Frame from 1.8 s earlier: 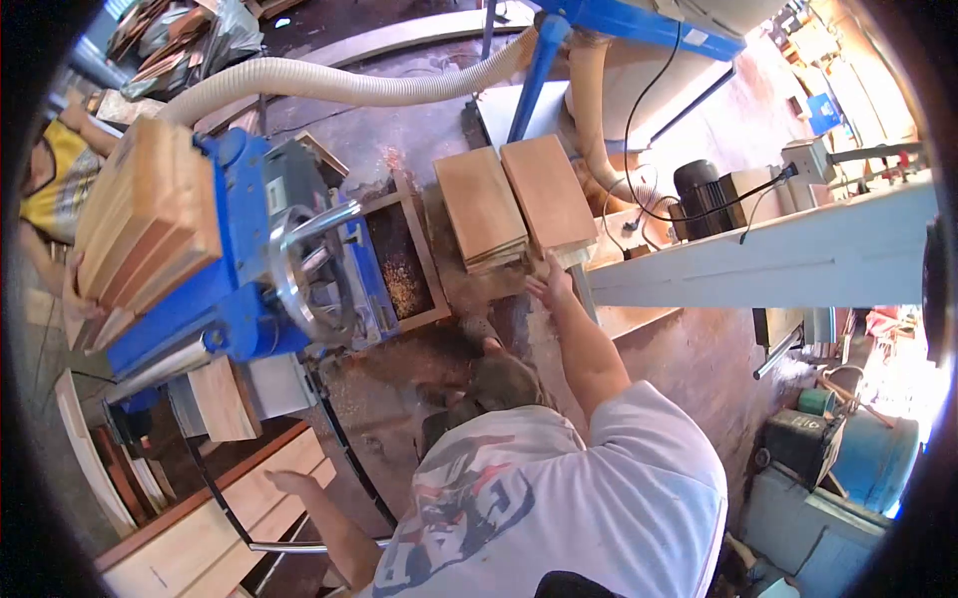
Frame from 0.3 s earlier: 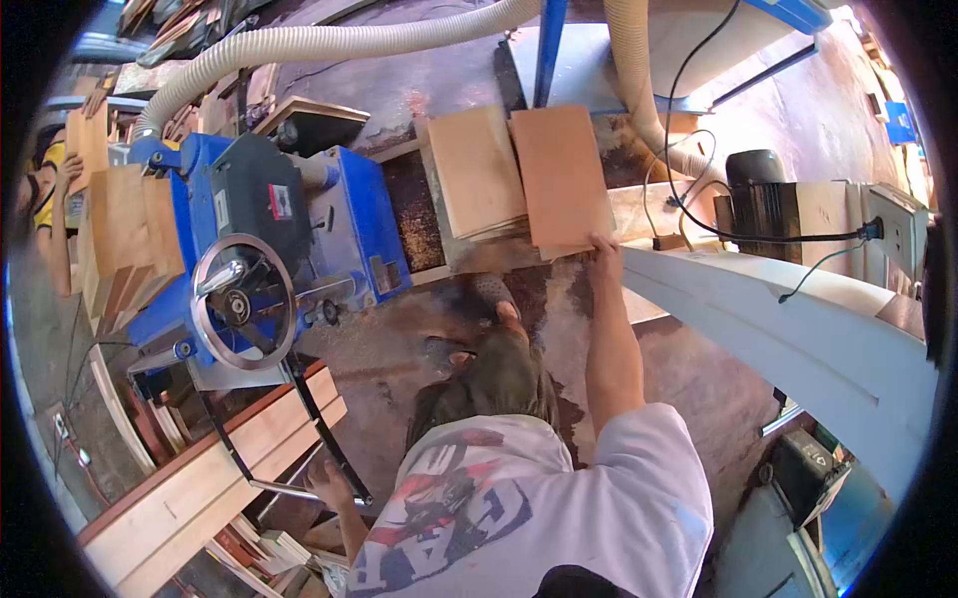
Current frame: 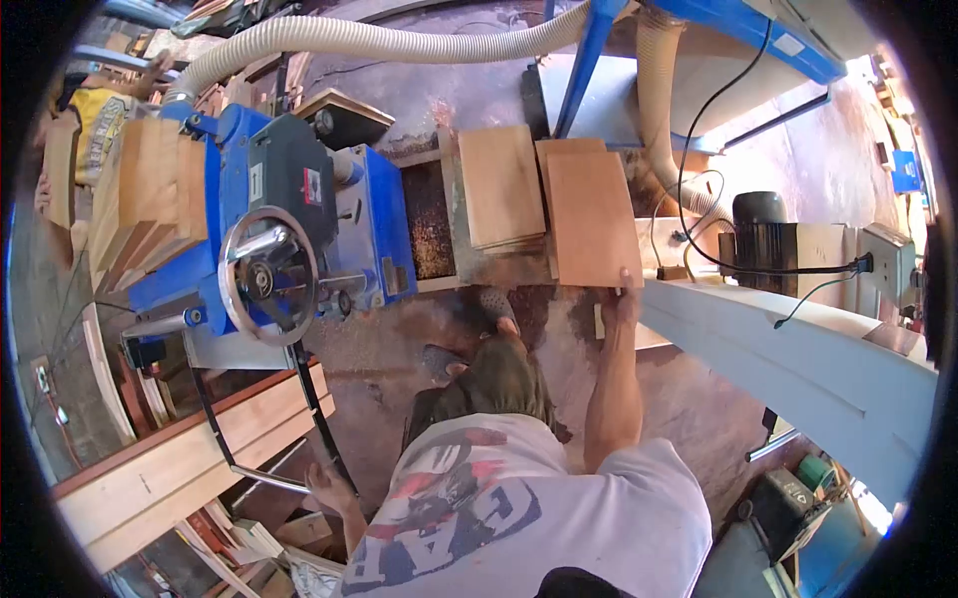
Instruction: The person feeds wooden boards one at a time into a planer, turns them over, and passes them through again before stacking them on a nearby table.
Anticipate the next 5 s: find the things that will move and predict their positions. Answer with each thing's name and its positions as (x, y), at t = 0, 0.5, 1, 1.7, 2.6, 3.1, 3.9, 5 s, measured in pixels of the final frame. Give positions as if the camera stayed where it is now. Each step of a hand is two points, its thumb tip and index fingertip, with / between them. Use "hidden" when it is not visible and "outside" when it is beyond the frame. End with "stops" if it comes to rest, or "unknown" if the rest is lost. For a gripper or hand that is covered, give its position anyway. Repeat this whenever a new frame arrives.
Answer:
reddish wooden board with a central knot: (593, 218) (505, 471) (256, 467) (236, 369) (233, 327) (224, 327) hidden hidden
tan wooden board: (501, 185) (501, 185) (501, 185) (501, 185) (501, 185) (501, 185) (490, 181) (339, 424)
left hand: (327, 464)/(315, 463) (288, 418)/(357, 421) (260, 498)/(266, 470) (233, 418)/(241, 408) (215, 363)/(223, 367) (268, 419)/(273, 416) (342, 489)/(332, 495) (281, 455)/(290, 439)
right hand: (625, 269)/(625, 260) (717, 584)/(716, 572) (248, 518)/(229, 516) (367, 421)/(345, 392) (373, 370)/(365, 343) (486, 271)/(498, 275) (456, 217)/(453, 223) (387, 432)/(385, 400)

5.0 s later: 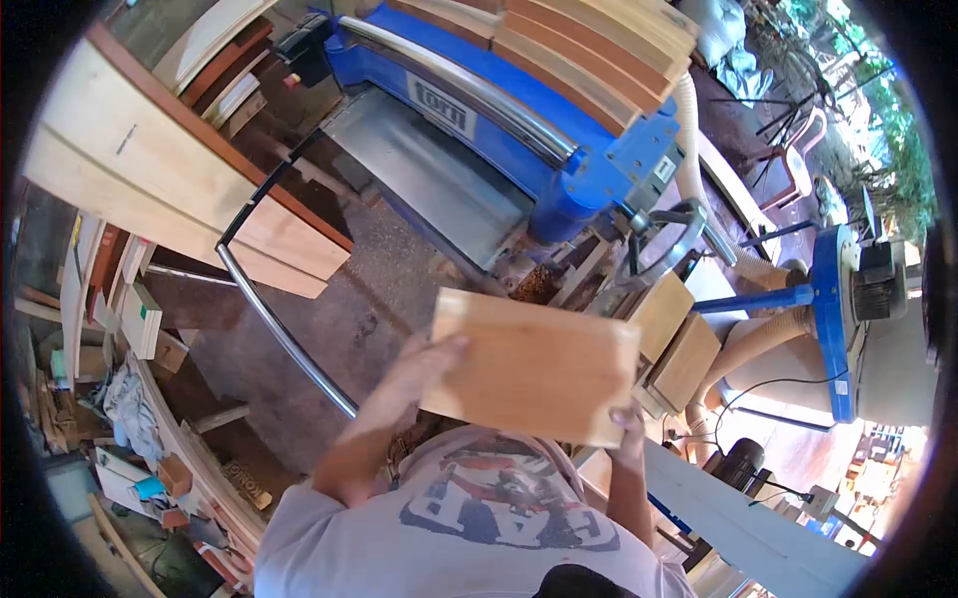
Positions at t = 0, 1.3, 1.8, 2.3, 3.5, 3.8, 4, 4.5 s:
tan wooden board: (531, 368) (441, 180) (446, 177) hidden hidden hidden hidden hidden
golden-brown wooden board: (686, 362) (686, 362) (686, 362) (688, 363) (613, 388) (461, 331) (389, 269) (414, 187)
left hand: (465, 344)/(465, 332) (400, 179)/(379, 194) (417, 189)/(422, 198) (360, 376)/(317, 372) (578, 422)/(577, 377) (386, 408)/(419, 372) (328, 332)/(350, 308) (379, 207)/(373, 210)
right hand: (616, 413)/(605, 386) (582, 355)/(596, 342) (629, 397)/(631, 405) (681, 383)/(697, 402) (644, 443)/(608, 443) (502, 407)/(487, 395) (394, 335)/(401, 329) (468, 342)/(474, 340)

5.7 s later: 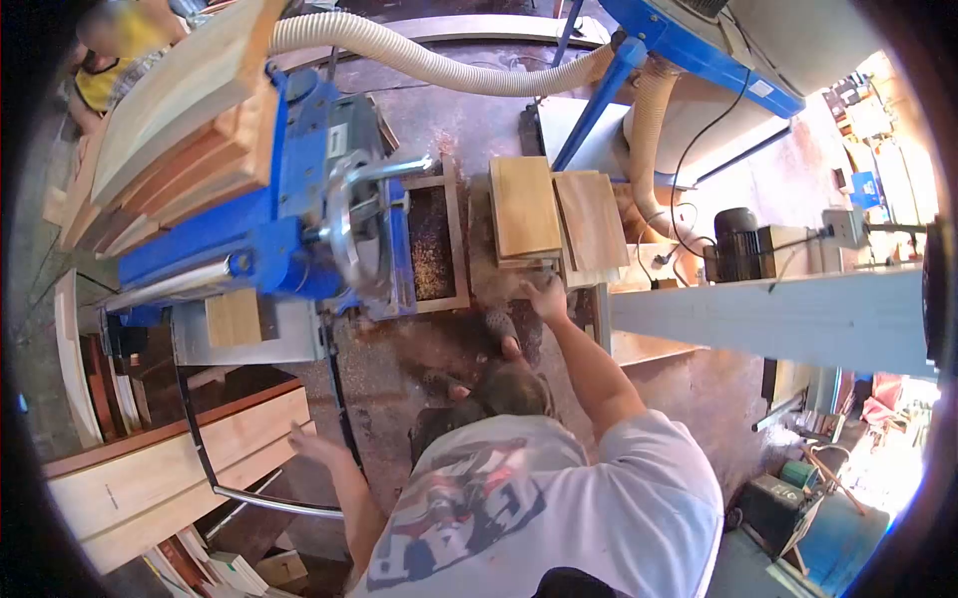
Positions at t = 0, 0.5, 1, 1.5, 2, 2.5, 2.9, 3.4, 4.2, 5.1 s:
yellow wooden board: (525, 205) (517, 210) (508, 229) (397, 409) (243, 404) (230, 330) (234, 321) (233, 315) hidden hidden
wooden board with a dark knot hole on one face: (593, 220) (593, 220) (593, 220) (593, 220) (593, 220) (593, 220) (593, 220) (593, 220) (589, 231) (570, 273)
left hand: (291, 423)/(290, 426) (373, 509)/(347, 524) (398, 485)/(377, 486) (433, 514)/(393, 463) (248, 458)/(247, 447) (208, 370)/(215, 388) (203, 356)/(213, 372) (237, 344)/(233, 357) (352, 493)/(328, 505) (382, 452)/(365, 446)
right hand: (523, 284)/(549, 274) (518, 251)/(546, 256) (527, 249)/(521, 255) (477, 413)/(468, 426) (296, 456)/(300, 442) (465, 375)/(474, 364) (455, 342)/(462, 327) (532, 314)/(557, 308) (594, 271)/(623, 273) (591, 281)/(581, 290)

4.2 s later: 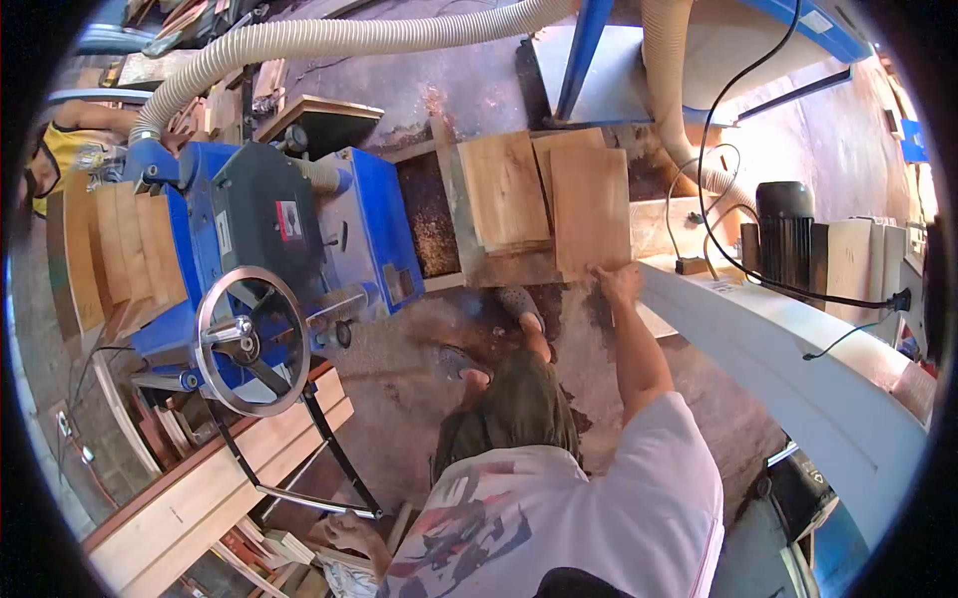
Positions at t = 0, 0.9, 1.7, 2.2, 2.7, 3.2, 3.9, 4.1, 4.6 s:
wooden board with a dark knot hole on one face: (591, 209) (539, 302) (258, 474) (250, 400) (238, 380) (247, 431) (243, 418) (251, 400) (237, 374)
left hand: (345, 508)/(329, 516) (351, 491)/(339, 483) (275, 511)/(272, 505) (255, 443)/(255, 436) (236, 416)/(241, 413) (249, 467)/(249, 461) (259, 461)/(252, 459) (264, 456)/(266, 438) (231, 403)/(242, 396)
right hand: (594, 266)/(633, 262) (556, 326)/(548, 329) (273, 502)/(279, 496) (339, 473)/(342, 464) (409, 427)/(413, 415) (408, 424)/(411, 412) (436, 434)/(438, 422) (450, 428)/(452, 418) (460, 400)/(467, 392)

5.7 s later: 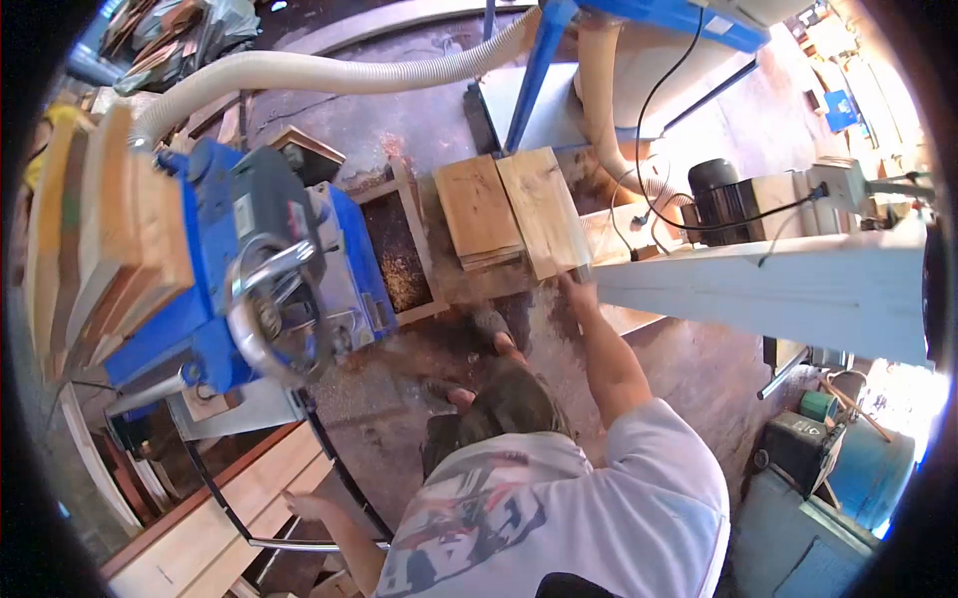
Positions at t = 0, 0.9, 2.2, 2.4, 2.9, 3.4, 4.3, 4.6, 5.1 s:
long pale knotty wooden board: (545, 211) (575, 213) (270, 498) (254, 464) (226, 425) (224, 408) hidden hidden (206, 389)
yellowish knotty wooden board: (477, 206) (477, 206) (477, 206) (477, 206) (477, 206) (477, 206) (470, 211) (464, 221) (463, 324)
left hand: (287, 486)/(285, 492) (349, 514)/(323, 528) (291, 540)/(288, 524) (274, 508)/(272, 495) (225, 459)/(232, 455) (223, 445)/(238, 445) (386, 563)/(367, 586) (398, 565)/(377, 582) (444, 458)/(411, 433)
right hand: (557, 275)/(577, 271) (606, 253)/(602, 249) (347, 460)/(356, 455) (395, 441)/(404, 437) (463, 409)/(467, 395) (473, 350)/(479, 338) (479, 250)/(504, 242) (462, 246)/(465, 249) (498, 336)/(499, 345)

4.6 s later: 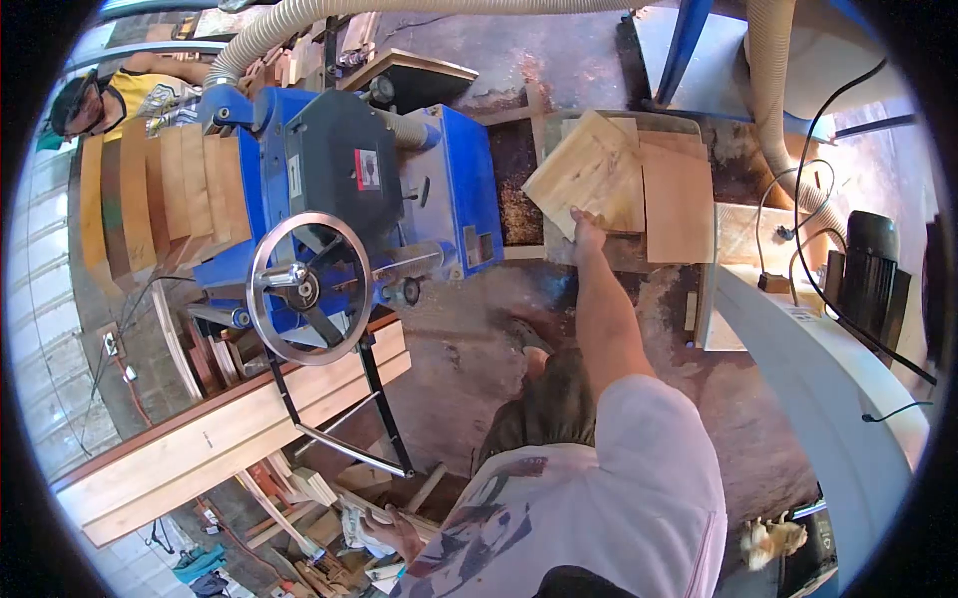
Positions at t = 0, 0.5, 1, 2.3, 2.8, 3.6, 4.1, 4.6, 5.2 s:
yellowish knotty wooden board: (585, 176) (530, 315) (349, 442) (297, 304) (295, 297) (294, 291) hidden hidden hidden
pinkish wooden board: (678, 202) (678, 202) (678, 202) (678, 202) (678, 202) (678, 202) (677, 206) (678, 227) (381, 414)
left hand: (387, 504)/(365, 508) (440, 455)/(411, 428) (324, 477)/(324, 458) (282, 340)/(296, 344) (281, 320)/(292, 337) (291, 310)/(281, 317) (478, 400)/(462, 380) (468, 400)/(458, 386) (396, 475)/(393, 459)
right hand: (574, 208)/(578, 211) (557, 346)/(557, 352) (353, 485)/(370, 478) (461, 420)/(479, 412) (488, 400)/(509, 385) (706, 400)/(722, 386) (666, 247)/(700, 244) (678, 273)/(686, 272) (426, 477)/(436, 463)

